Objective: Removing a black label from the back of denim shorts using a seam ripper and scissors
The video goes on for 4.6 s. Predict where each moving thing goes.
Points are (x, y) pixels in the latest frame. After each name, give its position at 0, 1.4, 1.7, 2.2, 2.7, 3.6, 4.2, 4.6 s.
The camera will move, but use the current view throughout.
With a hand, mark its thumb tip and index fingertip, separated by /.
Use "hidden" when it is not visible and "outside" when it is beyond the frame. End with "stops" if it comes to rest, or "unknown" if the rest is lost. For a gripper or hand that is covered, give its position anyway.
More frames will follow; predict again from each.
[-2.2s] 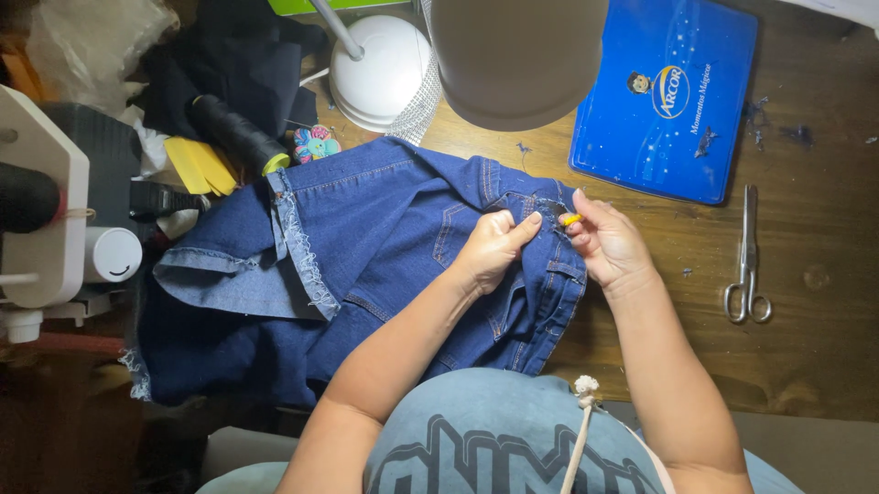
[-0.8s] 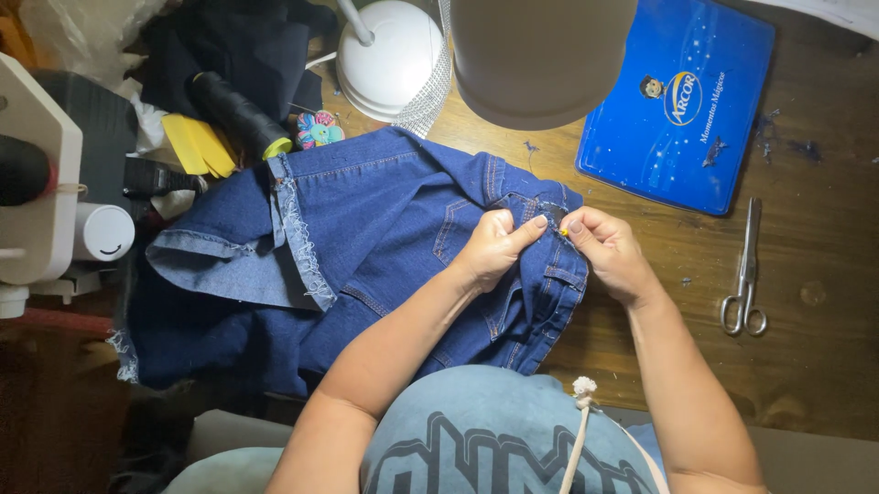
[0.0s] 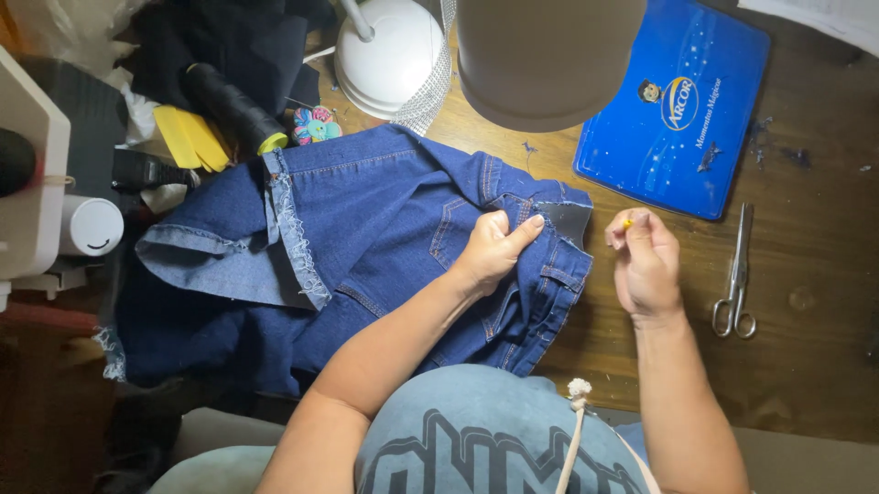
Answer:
yellow seam ripper: (628, 222) (575, 226) (567, 226) (578, 228) (570, 231) (614, 222) (568, 228) (599, 220)
right hand: (641, 211)/(620, 229) (574, 218)/(578, 227) (572, 218)/(569, 227) (577, 220)/(579, 224) (574, 223)/(568, 231) (623, 210)/(610, 223) (571, 221)/(567, 228) (613, 209)/(595, 222)

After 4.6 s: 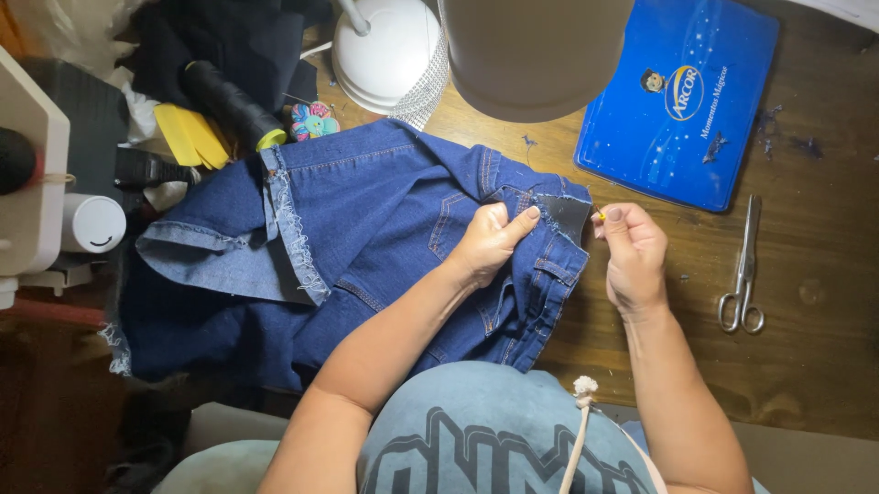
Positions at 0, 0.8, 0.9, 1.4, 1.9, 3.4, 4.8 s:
yellow seam ripper: (600, 215) (577, 227) (580, 226) (567, 228) (568, 228) (563, 238) (578, 236)
left hand: (550, 199)/(539, 223) (552, 195)/(533, 224) (551, 196)/(537, 224) (551, 196)/(541, 221) (547, 197)/(539, 221) (553, 201)/(546, 225) (547, 218)/(546, 224)
right hand: (614, 205)/(596, 217) (579, 220)/(580, 226) (581, 221)/(583, 227) (572, 219)/(565, 231) (572, 218)/(572, 223) (564, 223)/(555, 237) (556, 230)/(562, 227)

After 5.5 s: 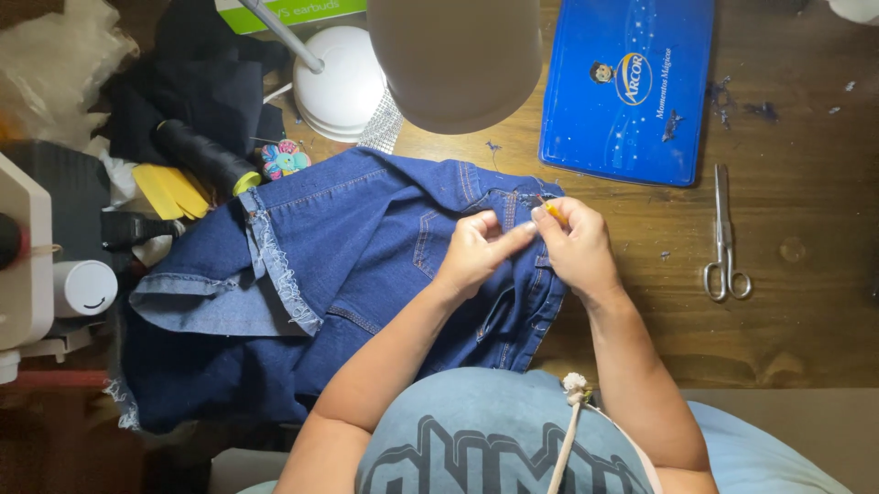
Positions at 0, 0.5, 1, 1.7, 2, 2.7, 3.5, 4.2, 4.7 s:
yellow seam ripper: (552, 210) (615, 213) (586, 227) (575, 237) (636, 232) (561, 237) (591, 226) (603, 240) (724, 271)
left hand: (550, 226)/(539, 225) (533, 222)/(527, 226) (534, 219)/(530, 223) (541, 233)/(534, 237) (527, 218)/(525, 232) (549, 244)/(536, 238) (540, 235)/(528, 239) (584, 232)/(579, 231) (568, 215)/(566, 209)
right hand: (537, 210)/(534, 216) (585, 210)/(591, 207) (552, 234)/(566, 217) (542, 236)/(544, 244) (609, 220)/(608, 227) (544, 223)/(549, 232) (563, 211)/(557, 231) (586, 218)/(591, 230) (715, 271)/(726, 248)

